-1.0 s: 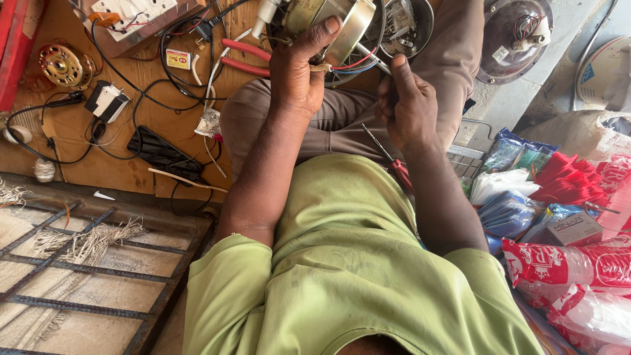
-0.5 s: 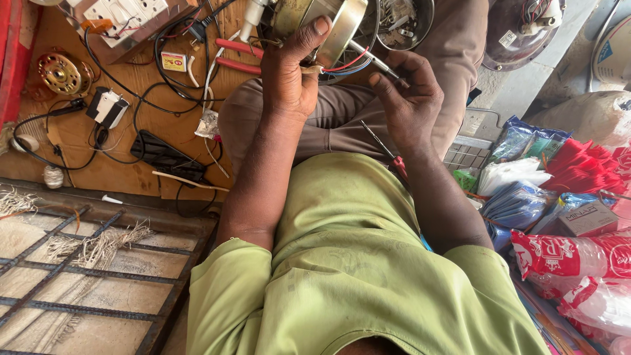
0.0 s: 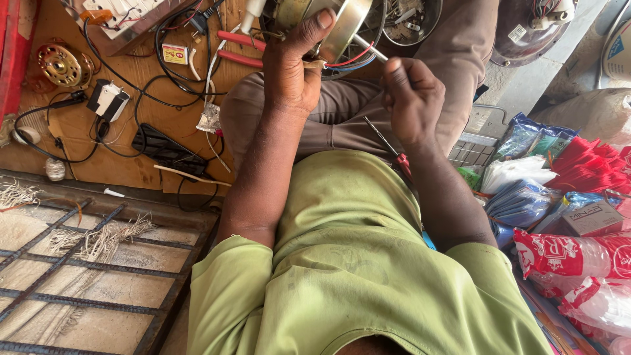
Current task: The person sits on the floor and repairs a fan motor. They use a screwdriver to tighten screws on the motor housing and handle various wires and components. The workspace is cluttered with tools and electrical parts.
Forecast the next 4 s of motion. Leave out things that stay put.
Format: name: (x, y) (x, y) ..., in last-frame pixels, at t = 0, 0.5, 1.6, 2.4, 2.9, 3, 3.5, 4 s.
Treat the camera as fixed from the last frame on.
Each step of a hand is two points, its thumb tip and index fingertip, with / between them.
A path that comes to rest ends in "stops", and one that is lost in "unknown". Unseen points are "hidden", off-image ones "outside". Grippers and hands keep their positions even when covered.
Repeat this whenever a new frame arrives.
right hand: (396, 57)/(387, 70) (400, 51)/(388, 79) (377, 71)/(392, 57) (381, 62)/(387, 48) (393, 51)/(381, 70) (383, 59)/(381, 56) (409, 42)/(380, 85) (367, 69)/(392, 35)

